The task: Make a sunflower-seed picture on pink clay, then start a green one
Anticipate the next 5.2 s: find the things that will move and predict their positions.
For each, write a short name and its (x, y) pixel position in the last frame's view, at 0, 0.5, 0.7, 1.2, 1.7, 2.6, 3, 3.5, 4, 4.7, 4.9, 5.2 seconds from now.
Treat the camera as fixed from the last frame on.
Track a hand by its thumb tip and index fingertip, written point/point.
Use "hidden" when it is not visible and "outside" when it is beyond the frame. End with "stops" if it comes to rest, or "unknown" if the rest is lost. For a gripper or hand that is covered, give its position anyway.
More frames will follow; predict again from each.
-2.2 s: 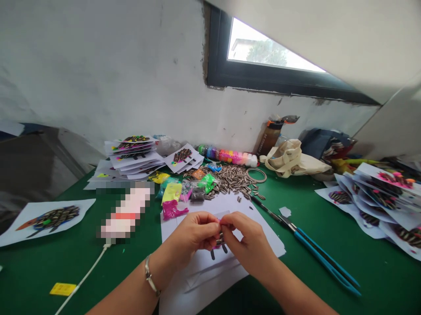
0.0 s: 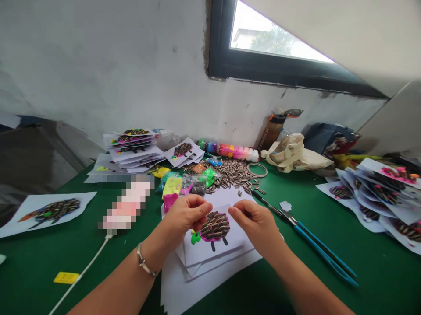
small piece of pink clay: (229, 209) (229, 209) (225, 208) (226, 212) (226, 212) (223, 213) (222, 212) (213, 211) (215, 213) hidden hidden hidden
left hand: (217, 204)/(207, 212) (214, 200)/(207, 209) (214, 200)/(210, 204) (213, 200)/(209, 206) (212, 199)/(207, 208) (212, 200)/(207, 208) (211, 201)/(208, 206) (210, 200)/(208, 206) (210, 200)/(209, 207) (210, 202)/(211, 203) (216, 209)/(218, 202) (223, 214)/(226, 205)
right hand: (231, 209)/(233, 219) (229, 209)/(229, 214) (231, 206)/(226, 208) (229, 208)/(226, 214) (228, 210)/(228, 219) (226, 212)/(224, 219) (224, 212)/(219, 213) (218, 214)/(209, 213) (226, 216)/(213, 216) (228, 211)/(217, 208) (223, 215)/(215, 209) (219, 219)/(214, 219)

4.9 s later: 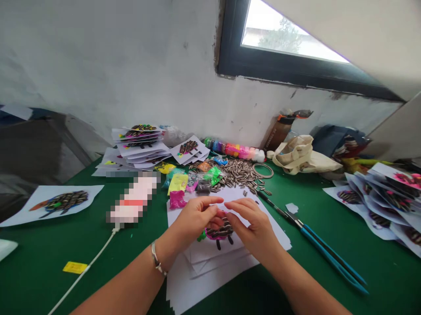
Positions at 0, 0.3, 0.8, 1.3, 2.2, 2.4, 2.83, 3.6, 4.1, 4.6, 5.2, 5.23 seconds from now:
small piece of pink clay: hidden hidden (221, 218) (218, 220) (231, 206) (228, 209) (220, 222) (216, 225) (220, 221) (217, 224) hidden hidden
left hand: (222, 207)/(225, 201) (230, 212)/(232, 203) (212, 193)/(214, 196) (214, 200)/(215, 207) (204, 194)/(207, 201) (206, 196)/(208, 202) (208, 200)/(212, 204) (216, 213)/(220, 212) (218, 221)/(220, 226) (209, 208)/(217, 209) (198, 199)/(203, 197) (197, 198)/(202, 196)
right hand: (230, 213)/(222, 206) (226, 217)/(220, 217) (224, 218)/(220, 223) (219, 221)/(221, 228) (239, 209)/(229, 209) (238, 211)/(228, 210) (230, 226)/(218, 230) (226, 231)/(216, 235) (230, 228)/(220, 233) (231, 227)/(220, 231) (241, 210)/(229, 199) (241, 210)/(228, 199)

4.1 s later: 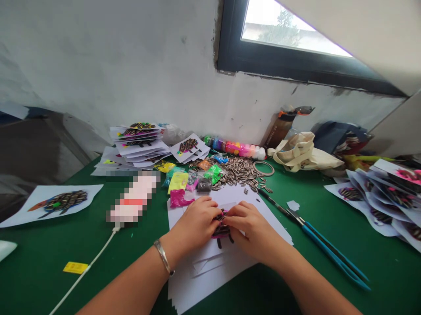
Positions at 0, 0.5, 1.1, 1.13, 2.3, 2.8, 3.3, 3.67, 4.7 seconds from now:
bag of yellow-green clay: (178, 181) (178, 181) (178, 181) (178, 181) (178, 181) (180, 186) (199, 176) (222, 197) (225, 212)
left hand: (219, 220)/(221, 224) (210, 206)/(218, 208) (198, 198)/(204, 196) (198, 197)/(203, 195) (177, 173)/(179, 171) (180, 182)/(184, 180) (195, 168)/(196, 167) (219, 193)/(220, 184) (226, 204)/(220, 221)
right hand: (231, 226)/(222, 232) (232, 226)/(221, 229) (242, 208)/(230, 197) (242, 208)/(229, 197) (238, 207)/(229, 203) (239, 208)/(231, 208) (238, 196)/(232, 189) (223, 190)/(219, 198) (229, 204)/(226, 211)

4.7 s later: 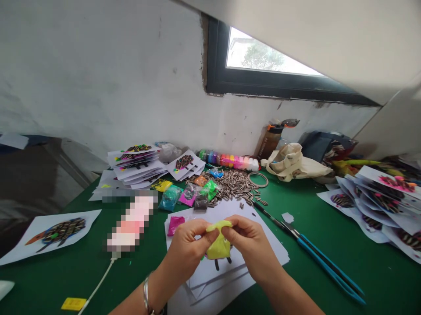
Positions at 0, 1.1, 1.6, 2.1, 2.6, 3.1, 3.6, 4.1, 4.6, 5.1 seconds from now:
bag of yellow-green clay: (218, 241) (210, 250) (207, 254) (208, 253) (204, 250) (206, 249) (207, 249) (205, 244) (202, 242) (192, 219)
small piece of yellow-green clay: hidden hidden hidden hidden hidden hidden hidden (223, 239) (225, 239) (231, 221)
left hand: (221, 228)/(216, 245) (220, 231)/(218, 244) (220, 230)/(216, 246) (219, 231)/(214, 247) (216, 225)/(211, 239) (219, 226)/(211, 241) (218, 226)/(212, 241) (215, 220)/(211, 234) (209, 214)/(206, 226) (195, 203)/(194, 212)
right hand: (223, 227)/(222, 233) (224, 235)/(220, 235) (219, 239)/(218, 234) (220, 237)/(220, 239) (215, 242)/(211, 226) (215, 240)/(217, 239) (215, 244)/(224, 244) (214, 243)/(220, 243) (218, 240)/(225, 242) (234, 214)/(231, 225)

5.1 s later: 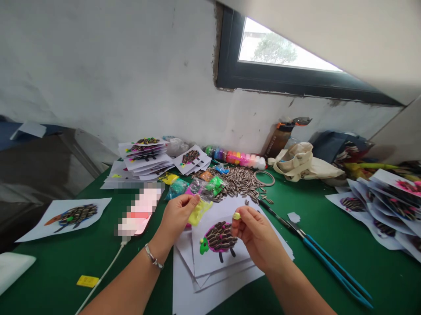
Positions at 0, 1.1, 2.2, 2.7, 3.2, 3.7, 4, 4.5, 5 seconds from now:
bag of yellow-green clay: (198, 211) (209, 232) (190, 204) (189, 199) stops
small piece of yellow-green clay: (237, 215) (224, 229) (238, 216) (235, 212) hidden hidden hidden hidden (226, 224)
left hand: (202, 196)/(200, 205) (218, 213)/(214, 223) (192, 191)/(190, 201) (187, 189)/(183, 191) (188, 190)/(183, 187) (228, 231)/(230, 241) (224, 228)/(224, 241) (230, 219)/(223, 239) (233, 221)/(226, 238)
right hand: (241, 209)/(237, 219) (221, 233)/(223, 229) (238, 207)/(237, 217) (237, 210)/(234, 209) (241, 204)/(241, 213) (222, 219)/(225, 232) (223, 224)/(224, 240) (225, 227)/(222, 233) (228, 229)/(225, 234)

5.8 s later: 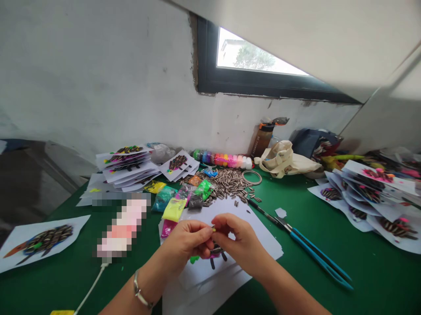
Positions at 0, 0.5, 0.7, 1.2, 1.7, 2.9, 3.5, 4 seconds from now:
left hand: (217, 228)/(214, 240) (217, 231)/(212, 244) (218, 230)/(212, 242) (217, 228)/(213, 244) (216, 228)/(216, 245) (215, 235)/(212, 249) stops
right hand: (214, 232)/(210, 228) (214, 233)/(210, 237) (212, 231)/(210, 233) (216, 230)/(211, 237) (216, 230)/(214, 240) (213, 235)/(211, 242) stops

